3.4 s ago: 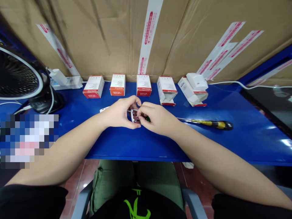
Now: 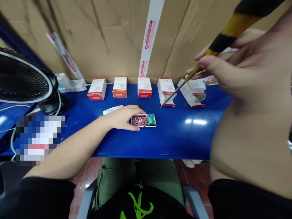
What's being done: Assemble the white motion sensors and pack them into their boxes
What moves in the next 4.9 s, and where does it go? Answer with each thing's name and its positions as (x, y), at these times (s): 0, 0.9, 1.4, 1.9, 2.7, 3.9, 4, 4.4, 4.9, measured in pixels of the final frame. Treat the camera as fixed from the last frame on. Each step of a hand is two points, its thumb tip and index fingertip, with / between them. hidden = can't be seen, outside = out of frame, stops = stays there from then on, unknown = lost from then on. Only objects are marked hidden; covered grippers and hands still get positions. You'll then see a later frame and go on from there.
yellow and black screwdriver: (214, 50) (160, 54) (155, 59) (141, 59) (150, 58) (150, 66) (149, 64) (191, 41) (165, 107)
left hand: (139, 130)/(146, 117) (140, 130)/(140, 121) (141, 129)/(141, 120) (141, 130)/(142, 120) (140, 130)/(141, 121) (140, 130)/(142, 119) (140, 129)/(142, 119) (140, 132)/(144, 113) (116, 121)/(120, 108)
right hand: (198, 61)/outside (145, 70)/(163, 26) (128, 69)/(141, 64) (136, 70)/(133, 77) (139, 61)/(137, 65) (145, 72)/(135, 78) (142, 70)/(133, 76) (186, 47)/(180, 51) (165, 110)/(162, 110)

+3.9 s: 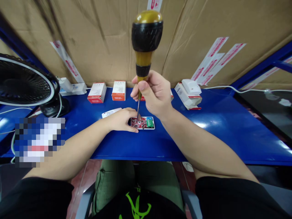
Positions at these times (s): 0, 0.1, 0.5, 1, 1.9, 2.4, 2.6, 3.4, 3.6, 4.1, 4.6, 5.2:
white sensor base with red circuit board: (142, 123) (142, 123) (141, 123) (142, 124) (142, 124) (142, 126) (143, 126) (132, 118) (127, 104) (125, 98) (135, 115) (140, 117)
white sensor front cover: (111, 113) (111, 113) (111, 113) (116, 115) (137, 117) (142, 121) (142, 122) (132, 114) (126, 100) (131, 106) (135, 112) (141, 114)
yellow and black screwdriver: hidden hidden (177, 49) (162, 110) (198, 122) stops
left hand: (138, 132)/(140, 122) (138, 132)/(140, 121) (138, 134)/(142, 115) (115, 123)/(119, 111) (135, 127)/(141, 114) (137, 129)/(143, 118) (138, 130)/(143, 118) (129, 120)/(135, 106) (125, 103)/(126, 97) (121, 93)/(127, 95) (131, 122)/(142, 107) (136, 123)/(145, 109)
right hand: (139, 79)/(132, 83) (137, 77)/(130, 82) (174, 58)/(172, 60) (162, 113)/(160, 113) (163, 121)/(159, 105) (149, 131)/(142, 114) (148, 131)/(141, 116) (149, 117)/(146, 113) (143, 112)/(141, 113) (136, 111)/(136, 115) (150, 111)/(154, 110) (146, 115)/(148, 115)

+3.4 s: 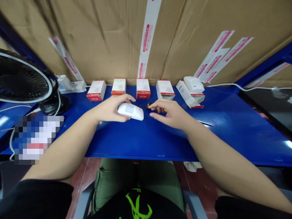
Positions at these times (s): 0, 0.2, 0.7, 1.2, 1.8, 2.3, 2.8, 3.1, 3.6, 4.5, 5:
white sensor base with red circuit board: (131, 115) (126, 101) (124, 95) (134, 113) (139, 115) (139, 113) (140, 109) (139, 108) (138, 108) (139, 108) (138, 110)
white sensor front cover: (131, 111) (125, 97) (129, 103) (134, 109) (139, 111) (140, 110) (140, 107) (139, 106) (138, 105) (139, 106) (139, 108)
left hand: (128, 118)/(135, 103) (124, 100)/(126, 94) (120, 90)/(126, 92) (130, 120)/(142, 105) (136, 121)/(145, 106) (136, 117)/(146, 105) (135, 112)/(146, 103) (134, 109)/(147, 103) (133, 110)/(145, 102) (133, 110)/(146, 101) (133, 113)/(146, 102)
right hand: (149, 115)/(146, 111) (143, 110)/(141, 111) (136, 109)/(136, 113) (150, 109)/(155, 107) (146, 112)/(148, 113) (145, 112)/(150, 110) (146, 110)/(150, 105) (145, 106)/(149, 105) (143, 105)/(147, 106) (145, 103)/(148, 106) (149, 106)/(147, 109)

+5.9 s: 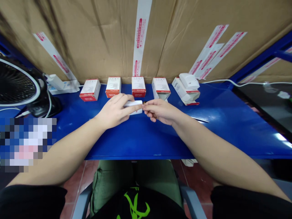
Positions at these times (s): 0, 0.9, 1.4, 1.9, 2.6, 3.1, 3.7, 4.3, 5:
white sensor base with red circuit board: (134, 110) (133, 111) (126, 116) (124, 118) (122, 119) (128, 119) (124, 117) stops
white sensor front cover: (134, 107) (133, 108) (126, 114) (124, 116) (123, 118) (128, 119) (124, 116) stops
yellow and black screwdriver: (199, 120) (199, 120) (158, 108) (231, 66) (173, 81) (167, 109) (174, 115) (173, 114) (172, 112)
left hand: (127, 111)/(142, 107) (127, 112)/(142, 107) (122, 120)/(135, 109) (127, 126)/(136, 111) (127, 103)/(122, 110) (135, 113)/(130, 116) (124, 122)/(135, 112) (126, 122)/(133, 117) (126, 121)/(134, 115)
right hand: (138, 111)/(144, 111) (140, 111)/(142, 114) (156, 113)/(157, 111) (231, 57)/(218, 64) (201, 61)/(180, 75) (165, 111)/(163, 114) (173, 117)/(173, 120) (171, 116)/(172, 118) (173, 113)/(171, 116)

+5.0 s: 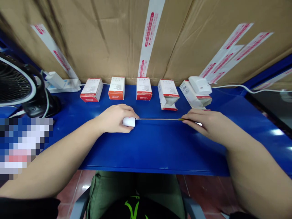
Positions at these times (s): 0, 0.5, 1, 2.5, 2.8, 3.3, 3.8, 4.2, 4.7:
white sensor base with red circuit board: (129, 123) (129, 123) (129, 123) (124, 108) (123, 116) (123, 112) (124, 113) (122, 111) hidden
white sensor front cover: (129, 122) (129, 122) (129, 122) (124, 107) (122, 114) (123, 110) (124, 112) (122, 109) hidden
yellow and black screwdriver: (182, 120) (181, 120) (181, 121) (144, 127) (153, 125) stops
open red and white box: (168, 94) (168, 94) (168, 94) (168, 94) (168, 94) (167, 93) (170, 91) (182, 81) (141, 110)
left hand: (129, 126)/(138, 120) (130, 128)/(138, 122) (131, 128)/(138, 122) (132, 111)/(132, 103) (134, 107)/(131, 105) (128, 115)/(128, 110) (130, 118)/(131, 108) (130, 111)/(133, 92) (134, 110)/(136, 97)
right hand: (183, 121)/(180, 123) (180, 121)/(179, 123) (180, 120)/(183, 124) (144, 128)/(147, 129) (159, 105)/(157, 107) (167, 101)/(165, 98) (174, 96)/(170, 95) (193, 87)/(181, 77) (150, 120)/(149, 108)

